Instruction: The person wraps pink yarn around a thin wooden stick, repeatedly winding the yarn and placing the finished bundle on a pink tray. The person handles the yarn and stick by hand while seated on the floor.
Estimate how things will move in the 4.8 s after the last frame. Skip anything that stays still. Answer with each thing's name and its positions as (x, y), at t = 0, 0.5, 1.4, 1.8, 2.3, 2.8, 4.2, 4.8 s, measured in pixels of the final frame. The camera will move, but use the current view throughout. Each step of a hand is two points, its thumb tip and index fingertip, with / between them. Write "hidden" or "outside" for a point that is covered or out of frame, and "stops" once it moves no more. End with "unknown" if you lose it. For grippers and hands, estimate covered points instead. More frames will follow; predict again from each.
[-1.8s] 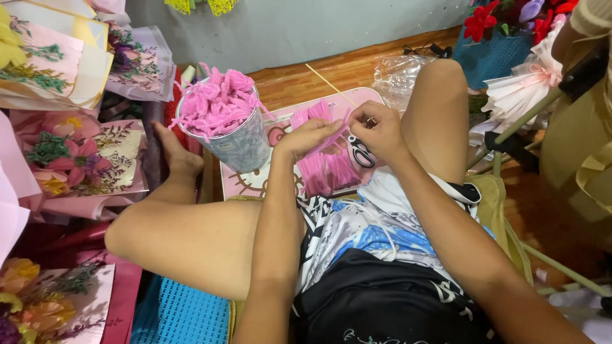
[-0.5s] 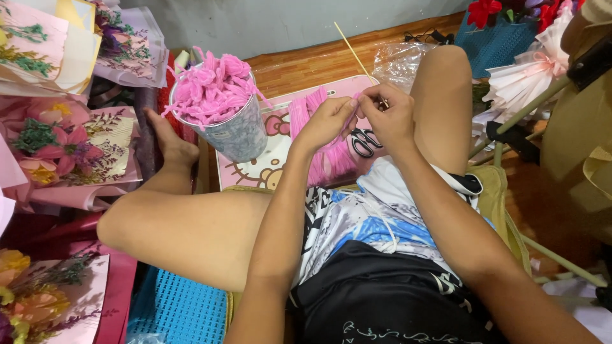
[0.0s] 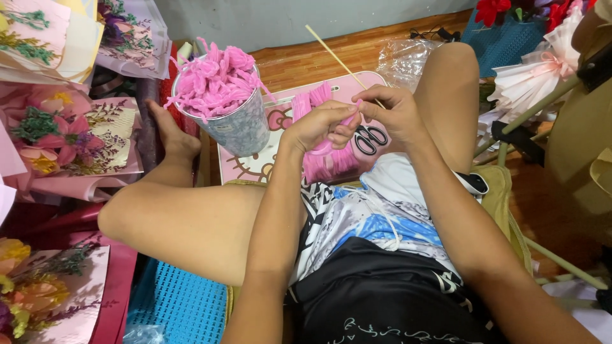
thin wooden stick: (348, 72) (362, 74) (337, 92) (329, 101) (359, 69) (359, 73) (340, 74) (339, 72)
small bunch of pink pipe cleaners: (348, 117) (354, 97) (323, 103) (330, 103) (361, 90) (361, 87) (315, 97) (310, 97)
left hand: (357, 108)/(355, 126) (352, 91)/(359, 101) (302, 68)/(309, 73) (313, 69)/(323, 73) (340, 75)/(353, 77) (355, 80)/(366, 90) (279, 75)/(285, 75) (271, 72)/(276, 70)
right hand: (357, 104)/(356, 97) (363, 92)/(361, 91) (348, 112)/(345, 110) (344, 118)/(343, 116) (364, 86)/(365, 90) (355, 101)/(357, 88) (341, 108)/(343, 98) (345, 104)/(344, 96)

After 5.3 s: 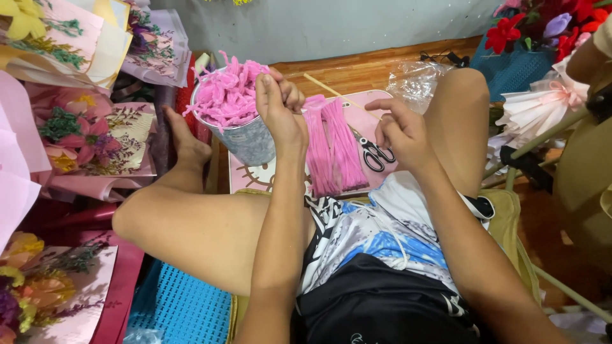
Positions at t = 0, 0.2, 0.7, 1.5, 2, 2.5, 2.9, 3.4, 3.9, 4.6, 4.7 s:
thin wooden stick: (346, 99) (345, 110) (344, 111) (360, 115) (359, 101) (387, 92) (395, 84) (390, 107) (394, 90) (365, 72) (408, 85)
small bunch of pink pipe cleaners: (291, 97) (282, 95) (304, 93) (357, 104) (383, 115) (371, 109) (376, 123) (384, 121) (392, 110) (342, 111) (339, 107)
left hand: (266, 75)/(279, 78) (256, 76)/(270, 76) (280, 74)/(296, 78) (343, 88)/(359, 94) (385, 111)/(393, 122) (358, 116)/(357, 132) (336, 131)/(347, 168) (384, 120)/(386, 128) (397, 117)/(402, 122) (352, 112)/(352, 122) (346, 112)/(350, 120)
right hand: (384, 123)/(369, 108) (384, 130)/(364, 119) (378, 132)/(359, 116) (358, 118)/(356, 122) (359, 108)/(353, 103) (393, 86)/(380, 95) (397, 85)/(390, 93) (391, 101)/(390, 105) (398, 90)/(391, 102) (359, 74)/(370, 74) (401, 66)/(397, 73)

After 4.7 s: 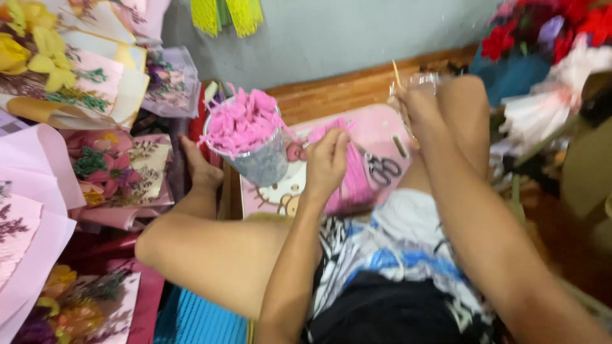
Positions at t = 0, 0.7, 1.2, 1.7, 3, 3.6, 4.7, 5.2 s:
thin wooden stick: (404, 103) (371, 118) (394, 118) (394, 127) (398, 111) (389, 135) (374, 138) (368, 134)
small bunch of pink pipe cleaners: (337, 132) (347, 135) (354, 146) (363, 141) (355, 129) (340, 121) (346, 152) (336, 164)
left hand: (343, 136)/(348, 143) (341, 133)/(348, 141) (355, 140)/(359, 148) (364, 139)/(370, 137) (344, 127)/(345, 141) (329, 137)/(331, 119) (342, 139)/(351, 152) (339, 152)/(346, 163)
right hand: (395, 86)/(391, 92) (348, 127)/(350, 120) (362, 134)/(363, 126) (365, 135)/(368, 128) (368, 119)/(368, 119) (372, 123)/(372, 131) (346, 140)/(348, 137) (338, 155)/(337, 144)

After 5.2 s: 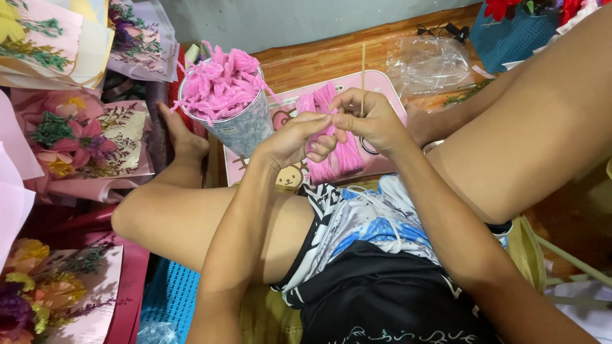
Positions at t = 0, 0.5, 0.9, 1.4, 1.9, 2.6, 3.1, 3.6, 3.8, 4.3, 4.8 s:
thin wooden stick: (362, 96) (376, 91) (366, 95) (356, 98) (353, 112) (351, 112) (335, 112) (369, 108) (363, 106) (369, 106) (358, 105)
small bunch of pink pipe cleaners: (327, 130) (334, 125) (318, 103) (323, 92) (341, 122) (339, 120) (300, 99) (339, 109) (338, 113) (334, 115) (331, 97)
long pink pipe cleaner: hidden hidden hidden hidden hidden hidden hidden (343, 59) (339, 66) (360, 62) (328, 74)
left hand: (330, 117)/(338, 129) (339, 113)/(339, 121) (307, 85)/(318, 92) (314, 96)/(308, 70) (342, 135)/(346, 118) (340, 123)/(336, 128) (305, 94)/(308, 96) (337, 105)/(339, 127) (342, 103)/(340, 125) (337, 109)/(342, 103) (324, 95)/(321, 83)
right hand: (329, 119)/(328, 107) (335, 104)/(340, 106) (326, 107)/(326, 108) (338, 103)/(336, 109) (342, 121)/(348, 129) (346, 114)/(351, 126) (325, 126)/(325, 127) (343, 114)/(345, 97) (340, 115)/(340, 105) (346, 100)/(347, 91) (341, 109)/(338, 110)

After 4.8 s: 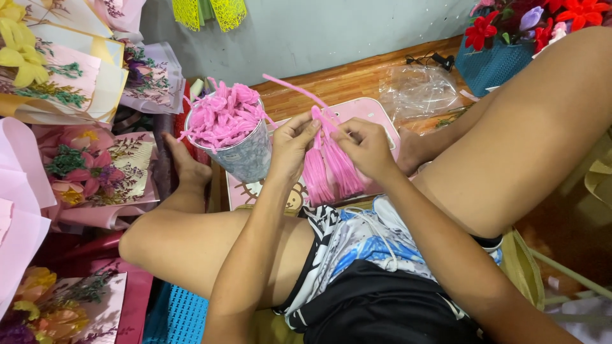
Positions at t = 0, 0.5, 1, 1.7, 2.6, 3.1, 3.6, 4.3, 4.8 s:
thin wooden stick: (350, 130) (341, 129) (337, 133) (357, 122) (432, 88) (384, 112) (385, 113) (422, 99) (441, 83)
small bunch of pink pipe cleaners: (325, 124) (324, 126) (300, 106) (323, 132) hidden hidden hidden hidden hidden
long pink pipe cleaner: (321, 103) (312, 105) (311, 100) (299, 124) (332, 125) (352, 113) (360, 117) (357, 120) (380, 117)
left hand: (319, 122)/(316, 112) (321, 124)/(320, 121) (304, 112)/(304, 101) (333, 127)/(333, 122) (308, 117)/(319, 127) (348, 161)/(344, 175) (359, 175)/(354, 168) (340, 143)/(340, 139) (356, 154)/(359, 164)
right hand: (335, 134)/(332, 135) (329, 140)/(330, 139) (330, 142)/(327, 133) (340, 125)/(334, 126) (392, 90)/(396, 80) (359, 110)/(357, 97) (367, 106)/(361, 105) (394, 97)/(389, 94) (412, 78)/(406, 79)

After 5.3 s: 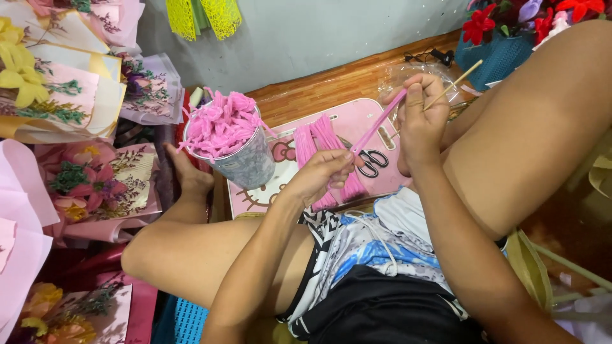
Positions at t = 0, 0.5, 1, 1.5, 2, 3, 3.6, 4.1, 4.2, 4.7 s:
thin wooden stick: (446, 91) (478, 84) (355, 134) (353, 134) (332, 159) (346, 136) (328, 159) (353, 133) (346, 139) (347, 147)
small bunch of pink pipe cleaners: hidden hidden hidden (319, 133) (324, 152) (314, 123) (311, 133) (311, 132) (307, 131) (316, 161)
long pink pipe cleaner: (380, 120) (384, 163) (343, 127) (350, 102) hidden hidden hidden hidden hidden hidden
left hand: (352, 154)/(359, 164) (365, 183)/(373, 188) (333, 144)/(342, 141) (316, 134)/(322, 143) (317, 149)/(319, 165) (313, 126)/(280, 115) (320, 136)/(313, 132) (311, 128)/(303, 118) (306, 128)/(298, 120) (312, 166)/(316, 162)
right hand: (416, 81)/(408, 82) (444, 68)/(439, 73) (335, 133)/(335, 137) (334, 138)/(336, 141) (322, 151)/(323, 149) (339, 133)/(336, 133) (327, 143)/(330, 149) (326, 136)/(326, 143) (320, 146)/(320, 150) (327, 163)/(324, 168)

